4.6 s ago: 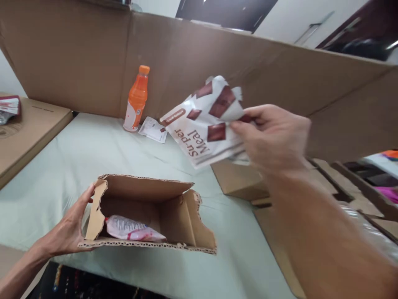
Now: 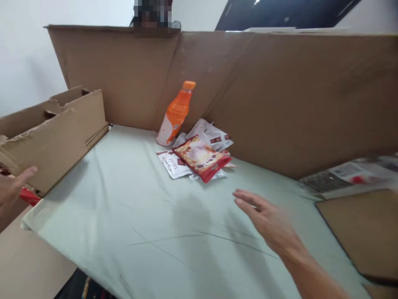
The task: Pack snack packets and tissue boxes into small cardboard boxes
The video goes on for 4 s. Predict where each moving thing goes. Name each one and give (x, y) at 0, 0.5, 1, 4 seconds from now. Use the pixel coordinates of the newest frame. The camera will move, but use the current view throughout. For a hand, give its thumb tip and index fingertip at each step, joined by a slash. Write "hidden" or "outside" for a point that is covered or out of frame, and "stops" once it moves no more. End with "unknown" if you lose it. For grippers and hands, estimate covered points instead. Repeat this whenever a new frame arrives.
small cardboard box: hidden outside outside (110, 116)
small cardboard box: (364, 233) (364, 233) (364, 233) outside
right hand: (237, 197)/(232, 196) outside outside outside

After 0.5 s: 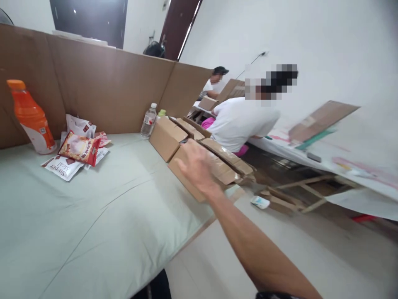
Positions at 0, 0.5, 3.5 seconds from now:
small cardboard box: (196, 173) (171, 191) outside
right hand: (175, 160)/(176, 151) (173, 188)/(168, 188) (169, 135)/(167, 140)

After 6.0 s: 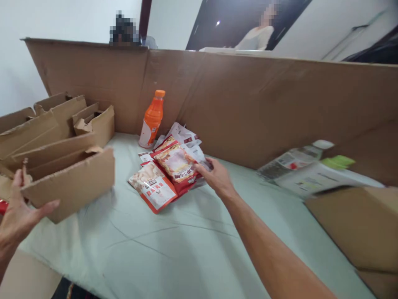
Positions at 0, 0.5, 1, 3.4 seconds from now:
small cardboard box: outside outside outside (121, 143)
red and yellow snack packet: (177, 164) (211, 178) stops
right hand: (197, 165)/(201, 161) (361, 240)/(379, 226) outside (266, 211)/(261, 211)

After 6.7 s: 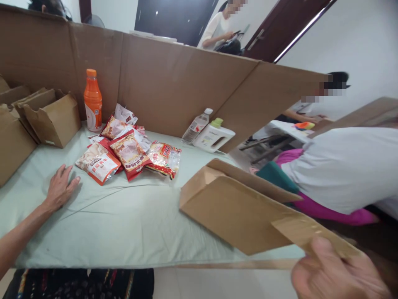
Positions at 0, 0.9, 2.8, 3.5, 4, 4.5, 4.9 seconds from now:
small cardboard box: (239, 208) (136, 226) (110, 213) (23, 157) (29, 150) stops
purple and white tissue pack: hidden (139, 222) (182, 189) (179, 198) (170, 196) (150, 185) (152, 181)
left hand: (78, 178)/(73, 168) (92, 250)/(98, 189) (57, 250)/(61, 195) (30, 178)/outside (51, 199)/(37, 183) (65, 199)/(60, 184) (65, 194)/(60, 180)
right hand: (305, 229)/(300, 229) (152, 225)/(136, 215) (175, 162)/(174, 165) (187, 180)/(176, 178) (168, 177)/(170, 166) (151, 198)/(164, 177) (151, 188)/(168, 170)

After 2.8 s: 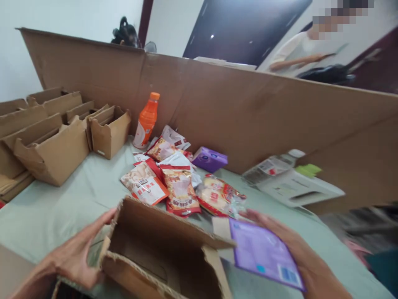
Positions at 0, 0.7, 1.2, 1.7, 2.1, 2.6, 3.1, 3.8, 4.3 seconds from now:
small cardboard box: (165, 253) (83, 158) (88, 154) stops
white and orange nut pouch: (144, 184) (144, 184) (144, 184) (144, 184) (144, 184) (148, 182) (148, 182) (156, 197) (164, 199)
purple and white tissue pack: (261, 251) (248, 259) (246, 258) (209, 228) (210, 223) (243, 210) (203, 169) stops
left hand: (101, 272)/(112, 209) (85, 181)/(45, 166) (98, 207)/(88, 187) (110, 211)/(106, 193) (109, 204)/(104, 187) (138, 181)/(135, 169) (136, 182)/(136, 172) (145, 192)/(143, 180) (145, 193)/(143, 183)
right hand: (250, 209)/(244, 211) (268, 240)/(242, 227) (246, 230)/(244, 213) (210, 246)/(231, 224) (210, 232)/(237, 216) (241, 220)/(274, 207) (211, 186)/(211, 173) (178, 215)/(178, 200) (163, 238)/(158, 223)

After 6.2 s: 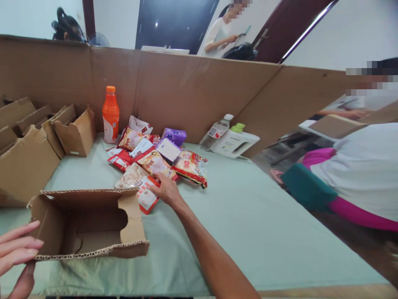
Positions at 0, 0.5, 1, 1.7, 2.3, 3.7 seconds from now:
small cardboard box: hidden hidden (121, 224) (121, 224) (116, 240) (123, 225)
white and orange nut pouch: (141, 187) (183, 218) (207, 208) (243, 266) (140, 204) hidden
right hand: (149, 186)/(149, 178) (190, 211)/(192, 217) (231, 214)/(229, 212) (233, 241)/(213, 204) (164, 194)/(159, 193) (105, 240)/(109, 243)

